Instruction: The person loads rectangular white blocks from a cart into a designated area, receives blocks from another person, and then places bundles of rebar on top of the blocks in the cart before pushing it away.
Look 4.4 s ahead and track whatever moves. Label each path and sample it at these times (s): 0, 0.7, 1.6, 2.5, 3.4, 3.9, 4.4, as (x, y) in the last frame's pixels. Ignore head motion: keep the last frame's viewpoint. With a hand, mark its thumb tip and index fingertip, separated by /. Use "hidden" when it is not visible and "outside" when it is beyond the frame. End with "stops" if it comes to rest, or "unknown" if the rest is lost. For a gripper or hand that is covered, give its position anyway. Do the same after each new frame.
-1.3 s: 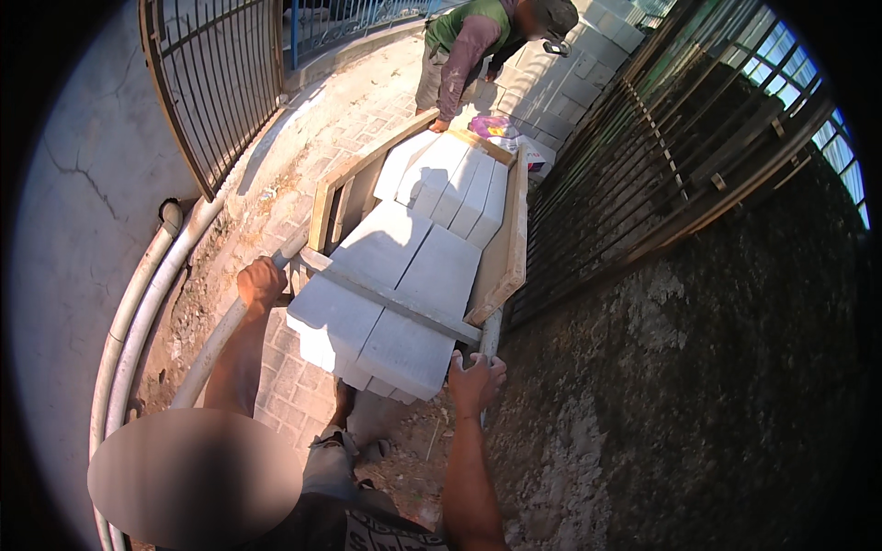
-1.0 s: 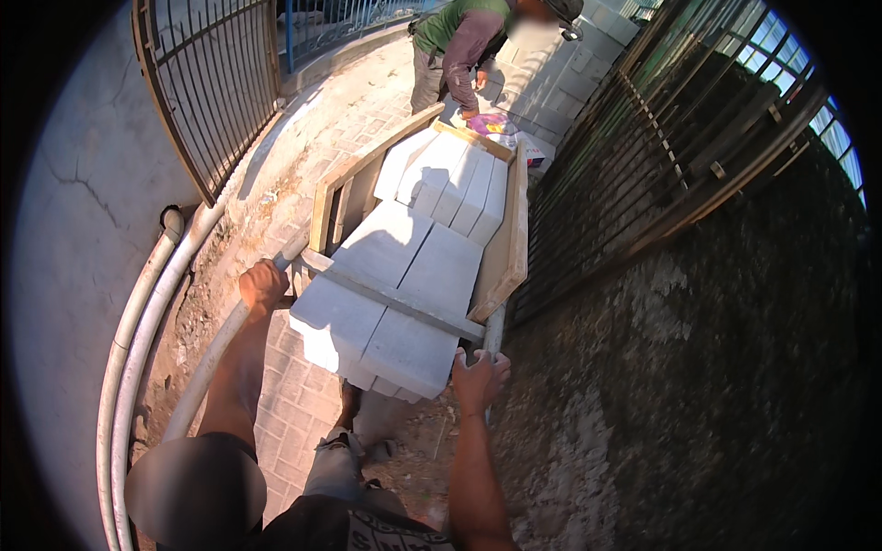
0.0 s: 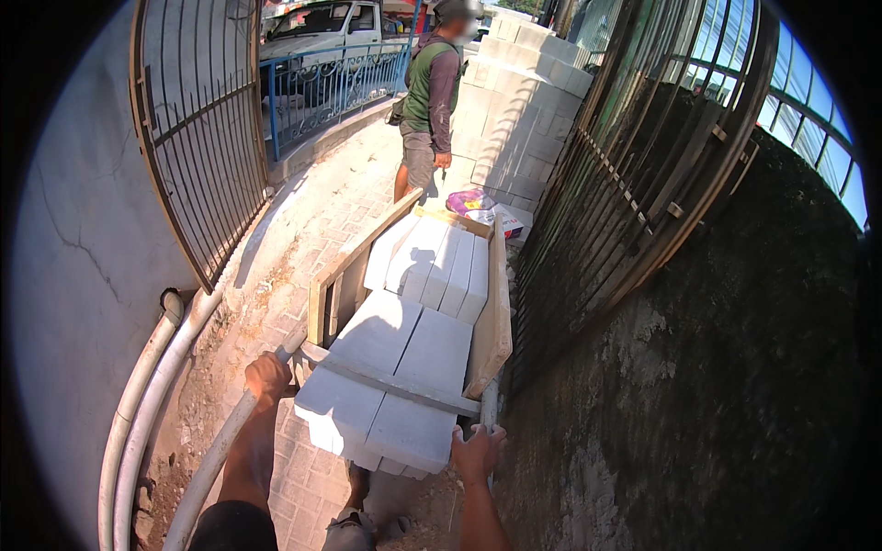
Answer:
wooden handcart with metal handles: (411, 335) (409, 334) (427, 329) (438, 345) (464, 370) (440, 336) (435, 321)
left hand: (279, 364)/(268, 365) (279, 365)/(272, 365) (272, 366)/(250, 362) (275, 374)/(246, 368) (347, 399)/(336, 377) (373, 390)/(361, 381) (367, 398)/(365, 382)
right hand: (457, 430)/(475, 429) (455, 431)/(473, 432) (445, 430)/(463, 433) (455, 440)/(473, 440) (467, 447)/(483, 448) (485, 404)/(489, 414) (495, 381)/(493, 396)

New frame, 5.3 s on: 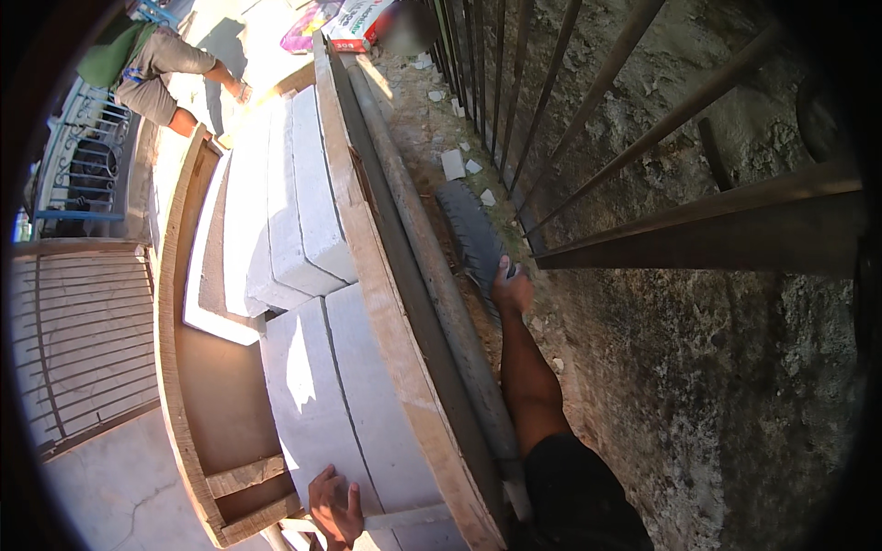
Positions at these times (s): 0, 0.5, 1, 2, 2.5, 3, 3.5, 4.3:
wooden handcart with metal handles: (314, 331) (339, 309) stops
rectangular white block: hidden hidden hidden hidden (213, 254) (215, 331) outside outside
left hand: (353, 484)/(342, 477) (361, 479)/(335, 466) (357, 473)/(337, 463) (220, 528)/(190, 520) unknown

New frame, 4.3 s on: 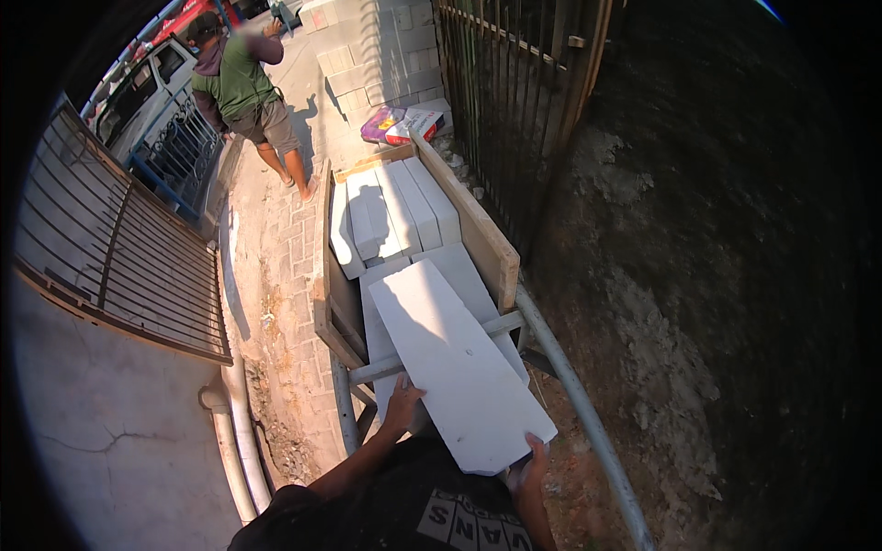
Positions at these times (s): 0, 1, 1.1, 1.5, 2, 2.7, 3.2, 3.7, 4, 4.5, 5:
rectangular white block: (458, 365) (455, 328) (456, 322) (462, 320) (453, 297) (473, 299) (462, 300) stops
left hand: (417, 390)/(410, 370) (471, 337)/(448, 331) (470, 336)/(447, 330) (471, 343)/(448, 336) (456, 319)/(434, 311) (459, 310)/(439, 308) (480, 343)/(445, 337) (478, 347)/(440, 337) (478, 349)/(439, 337) (478, 347)/(440, 337) (468, 345)/(434, 331)
right hand: (530, 434)/(533, 416) (541, 389)/(565, 384) (526, 389)/(563, 375) (488, 382)/(506, 362) (474, 363)/(487, 350) (584, 367)/(600, 370) (584, 382)/(595, 408) (589, 382)/(597, 407) (591, 383)/(596, 406) (593, 383)/(596, 408) (591, 390)/(603, 394)

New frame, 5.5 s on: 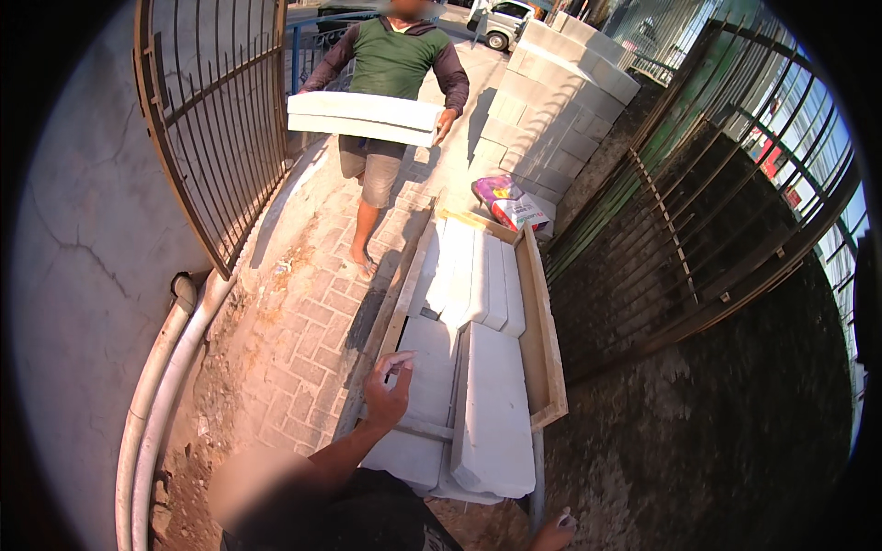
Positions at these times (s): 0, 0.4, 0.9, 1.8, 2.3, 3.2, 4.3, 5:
rectangular white block: (365, 107) (365, 107) (365, 107) (397, 278) (416, 282) (466, 362) (457, 425) (425, 424)
rectangular white block: (361, 128) (361, 128) (377, 309) (353, 335) (329, 310) (411, 381) (399, 435) hidden
left hand: (411, 368)/(411, 356) (299, 312)/(305, 310) (225, 292)/(253, 285) (275, 289)/(273, 273) (247, 239)/(284, 226) (346, 330)/(399, 311) (364, 476)/(375, 445) (332, 481)/(345, 457)
right hand: (553, 512)/(565, 517) (553, 448)/(557, 453) (506, 429)/(508, 429) (382, 315)/(382, 326) (407, 309)/(390, 313) (514, 392)/(487, 380) (499, 451)/(476, 441) (434, 461)/(458, 437)

